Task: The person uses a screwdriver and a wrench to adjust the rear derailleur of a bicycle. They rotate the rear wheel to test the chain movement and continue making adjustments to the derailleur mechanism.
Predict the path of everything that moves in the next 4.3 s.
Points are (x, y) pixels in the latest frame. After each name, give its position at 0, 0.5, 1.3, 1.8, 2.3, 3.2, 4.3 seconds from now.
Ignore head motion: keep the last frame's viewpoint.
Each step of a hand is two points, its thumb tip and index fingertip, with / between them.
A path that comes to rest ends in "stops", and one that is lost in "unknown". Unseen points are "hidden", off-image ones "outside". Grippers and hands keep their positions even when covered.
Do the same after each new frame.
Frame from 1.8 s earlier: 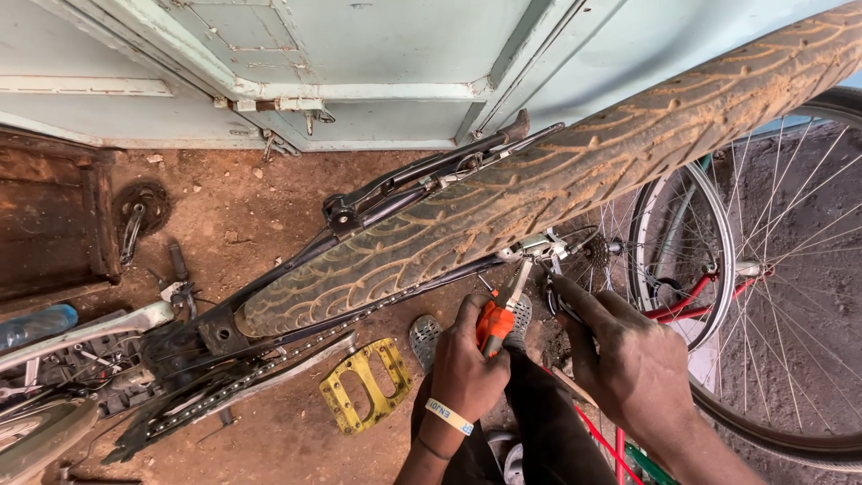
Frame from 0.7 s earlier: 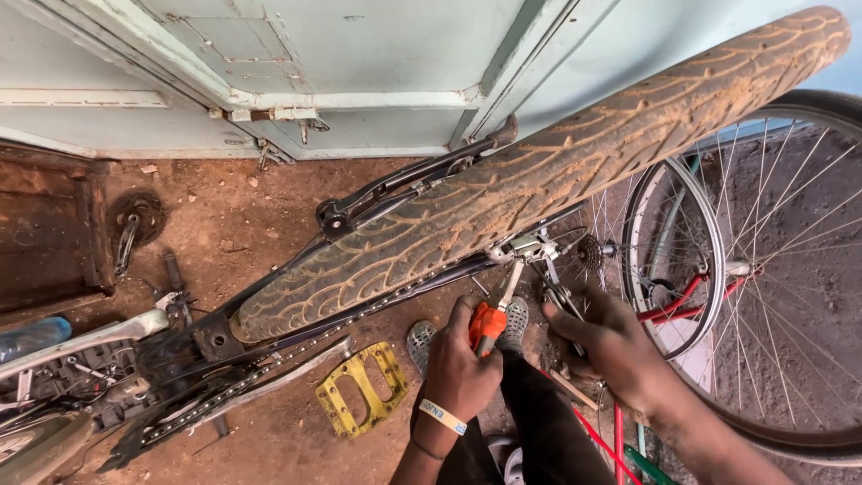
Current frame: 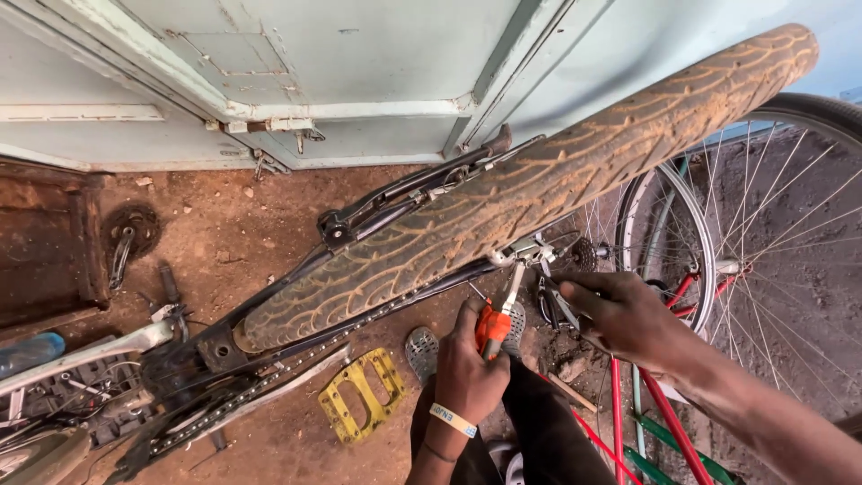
small metal wrench: (563, 304) (547, 274) (556, 274) (553, 297) (558, 276) (558, 264) (559, 253)
right hand: (568, 290)/(549, 282) (580, 287)/(535, 269) (560, 300)/(560, 305) (571, 286)/(540, 301) (550, 295)/(558, 314) (548, 290)/(566, 290) (548, 277)/(545, 303)

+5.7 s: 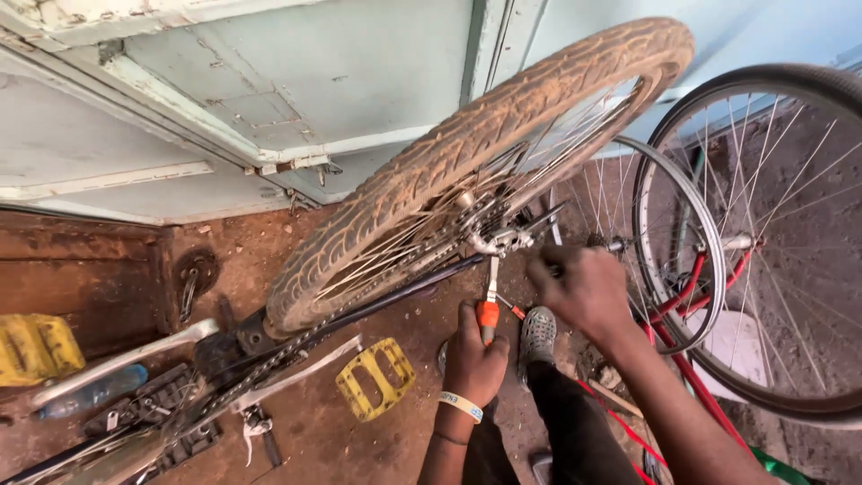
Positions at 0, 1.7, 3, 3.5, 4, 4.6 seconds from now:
orange-handled pliers: (489, 309) (510, 342) stops
small metal wrench: (556, 242) (537, 359) stops
yellow pedal on crank: (376, 379) (376, 379) (323, 389) outside (347, 368) (385, 370)
yellow pedal on crank: (36, 349) (36, 349) (221, 190) (169, 316) (136, 237) (20, 413)
bicycle wheel with muddy tire and sprockets: (485, 168) (485, 168) (468, 191) (336, 284) (476, 181) (373, 253)
left hand: (494, 344)/(487, 321) outside outside outside outside outside
right hand: (527, 254)/(528, 272) (444, 398)/(456, 358) (313, 403)/(328, 359) outside (341, 404)/(357, 368) (360, 384)/(374, 373)

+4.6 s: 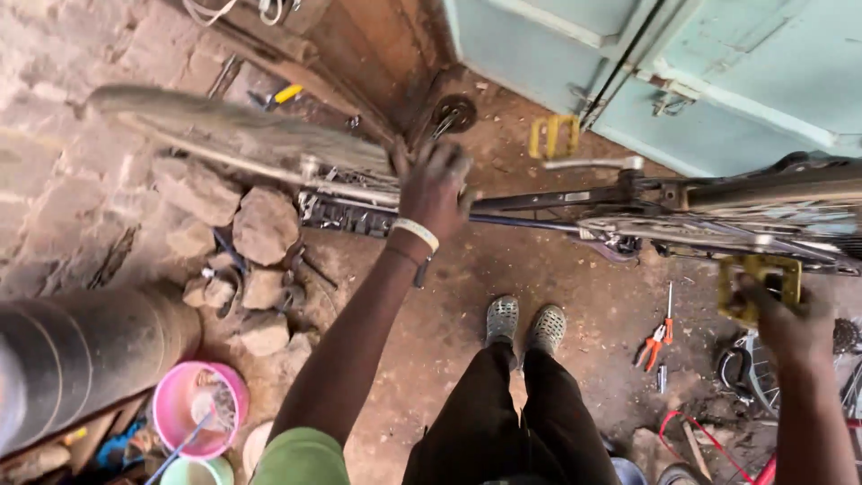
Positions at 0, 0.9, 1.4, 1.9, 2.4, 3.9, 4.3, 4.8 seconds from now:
yellow pedal on crank: (758, 287) (756, 298) (530, 267) (565, 258) (696, 270) (732, 277) (546, 263) (556, 266)
yellow pedal on crank: (554, 137) (544, 134) (765, 138) (730, 156) (561, 95) (540, 114) (690, 151) (602, 127)
bicycle wheel with muddy tire and sprockets: (801, 202) outside outside outside (800, 207) (746, 202) (763, 204) outside
left hand: (467, 190)/(464, 157) (333, 150)/(311, 122) (372, 164)/(345, 137) (354, 154)/(334, 126) (354, 149)/(315, 130) (391, 166)/(370, 131) (412, 174)/(393, 132) (421, 182)/(403, 148)
right hand: (733, 282)/(741, 284) (732, 305)/(753, 311) (533, 288)/(538, 271) (554, 277)/(564, 284) (659, 294)/(710, 281) (716, 296)/(724, 282) (529, 268)/(538, 272) (537, 277)/(578, 260)

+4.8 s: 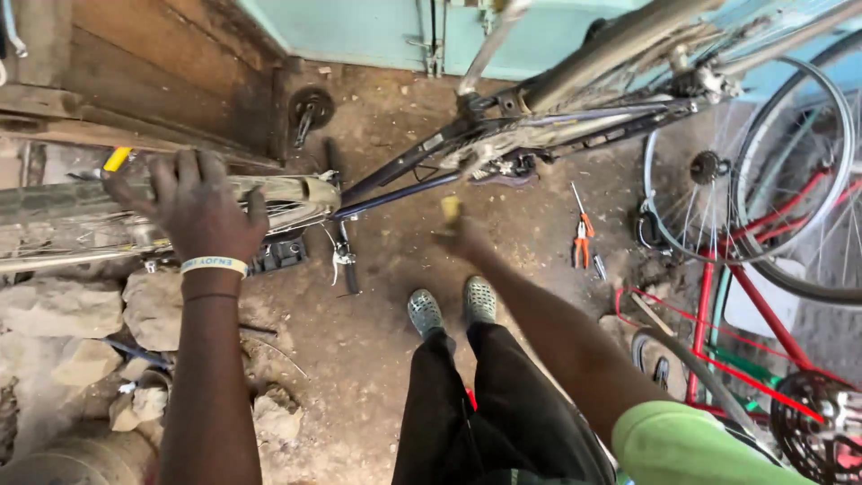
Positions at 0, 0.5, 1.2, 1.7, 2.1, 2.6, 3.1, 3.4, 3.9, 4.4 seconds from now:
yellow pedal on crank: (451, 210) (584, 166) (596, 160) (479, 187) (481, 201) (598, 159) (580, 180) (580, 180) (573, 186) (437, 222)
yellow pedal on crank: (418, 55) (355, 64) (361, 77) (479, 68) outside (383, 84) (351, 56) (351, 56) (349, 61) outside
bicycle wheel with muddy tire and sprockets: (673, 47) (681, 50) (677, 47) (694, 32) (689, 35) (703, 31) (703, 31) (703, 31) (703, 31) (621, 66)
left hand: (252, 189)/(211, 162) (242, 193)/(197, 176) (238, 195)/(193, 180) (252, 200)/(214, 183) (257, 204)/(219, 180) (270, 203)/(242, 187) (106, 269)/(20, 245) (115, 311)/(49, 292) (86, 240)/outside (144, 220)/(90, 196)
right hand: (437, 229)/(467, 196) (577, 182)/(584, 161) (580, 165)/(590, 162) (465, 216)/(463, 200) (484, 222)/(491, 204) (642, 153)/(612, 167) (551, 250)/(546, 250) (558, 277)/(554, 271) (551, 234)/(580, 212) (419, 244)/(436, 230)

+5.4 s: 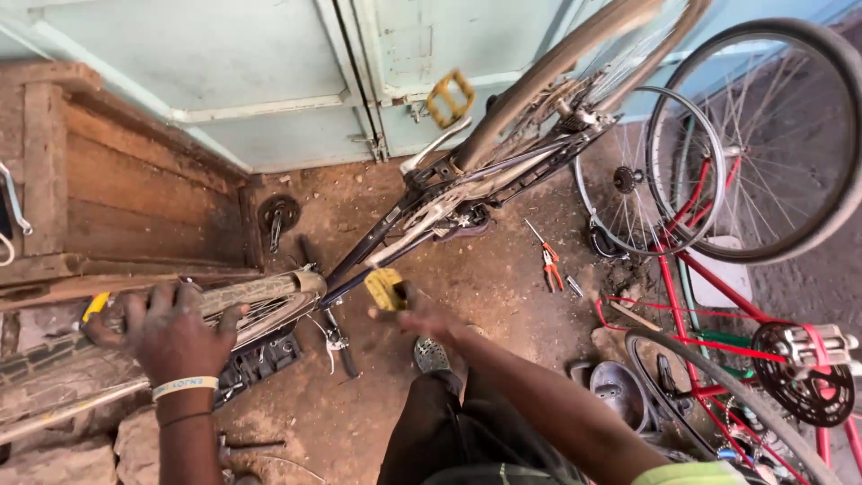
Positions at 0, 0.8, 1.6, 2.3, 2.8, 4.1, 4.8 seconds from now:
yellow pedal on crank: (388, 290) (503, 216) stops
yellow pedal on crank: (450, 98) (316, 143) stops
bicycle wheel with muddy tire and sprockets: (576, 78) (594, 71) stops
left hand: (244, 303)/(187, 300) (328, 261)/(292, 256) (490, 215)/(470, 211) (530, 120)/(517, 110) (561, 53)/(542, 40) (577, 111)/(569, 103) (573, 82)/(566, 76)
right hand: (376, 313)/(380, 285) (572, 182)/(573, 176) (630, 110)/(623, 112) (655, 80)/(653, 71) (620, 65)/(620, 54) (617, 68)/(623, 71) (561, 169)/(543, 165)

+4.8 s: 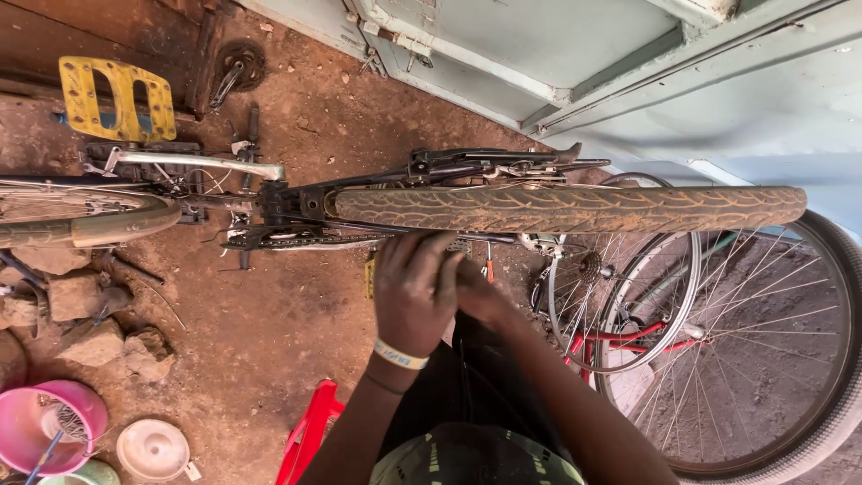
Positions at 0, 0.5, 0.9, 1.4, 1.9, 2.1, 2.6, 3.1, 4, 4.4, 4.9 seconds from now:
yellow pedal on crank: (370, 276) (378, 277) (348, 320) (368, 303) (368, 273) (361, 267) stops
yellow pedal on crank: (117, 100) (124, 108) (226, 135) (197, 131) (135, 106) (129, 96) stops
bicycle wheel with muddy tire and sprockets: (559, 209) (559, 209) (539, 212) (543, 217) (556, 212) stops
left hand: (454, 250)/(456, 234) (327, 263)/(315, 252) (312, 254)/(304, 244) (310, 274)/(301, 263) (322, 300)/(316, 287) (328, 300)/(323, 286) (456, 256)/(456, 239) (519, 236)/(523, 220) (505, 229)/(507, 219) (471, 248)/(472, 238) (382, 283)/(379, 271)
right hand: (444, 285)/(442, 258) (366, 269)/(381, 257) (328, 306)/(344, 301) (356, 294)/(379, 288) (362, 271)/(395, 266) (384, 280)/(407, 270) (557, 263)/(570, 253) (596, 231)/(629, 209) (563, 250)/(573, 238) (573, 250)/(580, 241) (572, 276)/(578, 268)

